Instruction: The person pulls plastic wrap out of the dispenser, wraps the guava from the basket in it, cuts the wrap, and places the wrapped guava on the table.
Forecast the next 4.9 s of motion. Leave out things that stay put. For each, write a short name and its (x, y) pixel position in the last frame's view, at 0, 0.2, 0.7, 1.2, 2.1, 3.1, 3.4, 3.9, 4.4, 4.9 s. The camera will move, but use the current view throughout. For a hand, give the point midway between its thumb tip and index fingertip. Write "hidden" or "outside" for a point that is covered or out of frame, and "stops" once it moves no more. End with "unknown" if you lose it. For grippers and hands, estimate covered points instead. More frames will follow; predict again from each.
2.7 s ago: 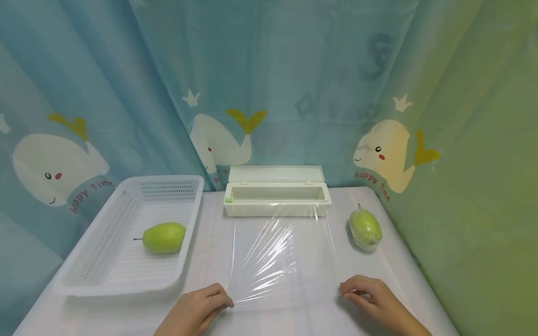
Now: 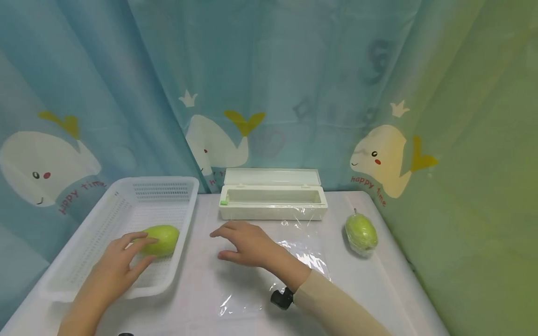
green guava with stem: (159, 241) (159, 241) (156, 241) (156, 242) (149, 252) (160, 240) (183, 237) (215, 240) (232, 243) (247, 246)
left hand: (154, 253) (150, 251) (146, 247) (151, 248) (149, 254) (157, 245) (178, 243) (209, 246) (227, 248) (241, 250)
right hand: (213, 247) (199, 247) (168, 247) (160, 246) (150, 255) (167, 238) (191, 237) (223, 241) (239, 244) (253, 247)

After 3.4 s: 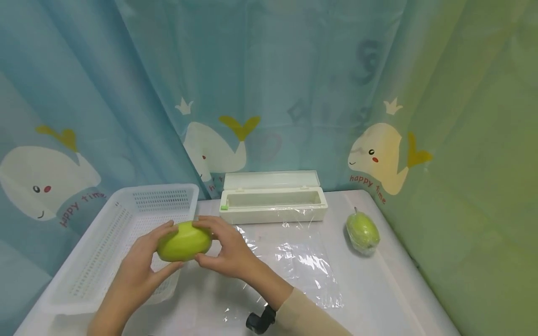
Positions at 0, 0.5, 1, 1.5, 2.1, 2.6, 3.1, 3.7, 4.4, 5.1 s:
green guava with stem: (184, 242) (216, 244) (234, 245) (248, 248) (260, 250) (270, 254) (277, 255) (282, 257) stops
left hand: (179, 248) (211, 249) (229, 251) (242, 253) (255, 254) (266, 257) (273, 257) (277, 258) (276, 258) (266, 261)
right hand: (192, 241) (224, 244) (240, 246) (254, 249) (267, 251) (277, 255) (284, 256) (289, 259) (291, 257) (300, 257)

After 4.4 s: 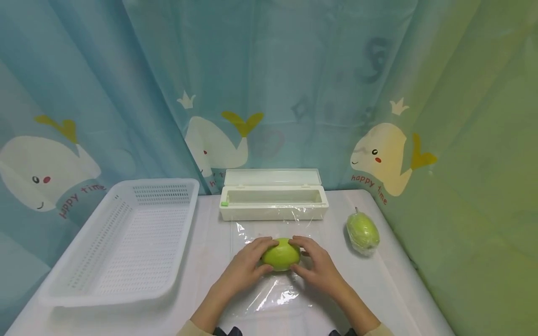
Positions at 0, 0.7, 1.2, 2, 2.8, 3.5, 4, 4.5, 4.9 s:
clear plastic wrap sheet: (279, 278) (279, 278) (279, 278) (280, 273) (280, 261) (279, 253) (277, 249) stops
left hand: (275, 257) (265, 260) (234, 316) (226, 320) (242, 313) (247, 302) (234, 271) (245, 257) (298, 296)
right hand: (290, 256) (299, 256) (321, 295) (332, 305) (327, 279) (326, 260) (322, 246) (315, 236) (314, 233)

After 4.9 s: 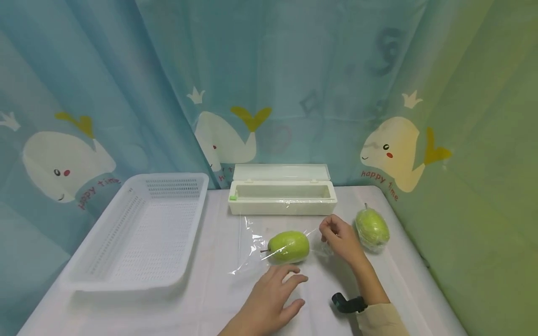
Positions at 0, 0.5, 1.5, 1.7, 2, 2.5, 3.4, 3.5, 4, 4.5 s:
clear plastic wrap sheet: (281, 244) (283, 242) (286, 238) (286, 238) (286, 236) stops
left hand: (304, 290) (298, 265) (289, 245) (289, 244) stops
right hand: (322, 228) (320, 227) (299, 241) (295, 242) (292, 243) (293, 243) (292, 243) (292, 242) stops

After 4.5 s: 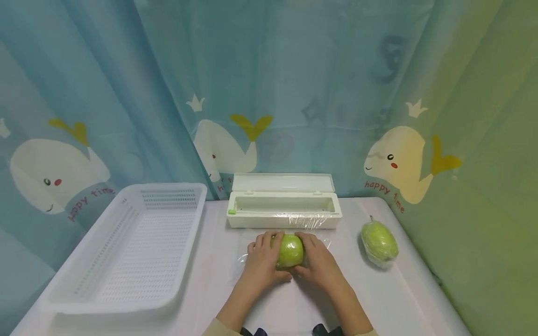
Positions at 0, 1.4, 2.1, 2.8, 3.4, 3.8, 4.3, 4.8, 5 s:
green guava with stem: (288, 251) (286, 248) (286, 245) (285, 240) (287, 237) (287, 233) stops
clear plastic wrap sheet: (287, 246) (286, 243) (286, 241) (285, 237) (287, 234) (287, 231) stops
left hand: (289, 255) (286, 254) (284, 247) (284, 242) (283, 240) (282, 237) (284, 232) stops
right hand: (294, 252) (290, 253) (291, 251) (290, 244) (291, 239) (290, 234) (290, 232) (291, 231) (295, 228)

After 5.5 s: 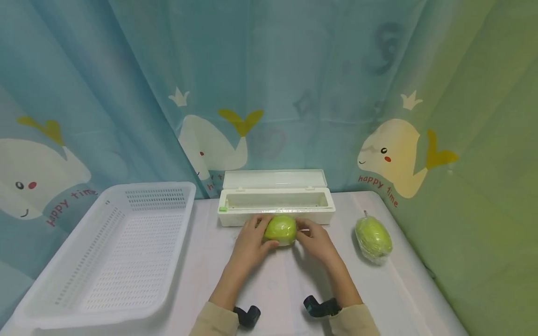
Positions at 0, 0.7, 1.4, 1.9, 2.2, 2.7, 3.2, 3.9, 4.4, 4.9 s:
left hand: (276, 229) (263, 227) (258, 225) (254, 229) (247, 225) (251, 229) (255, 231) (256, 230) (271, 228) (266, 228)
right hand: (297, 227) (287, 227) (286, 228) (283, 227) (283, 228) (284, 228) (282, 228) (283, 229) (278, 227) (278, 226)

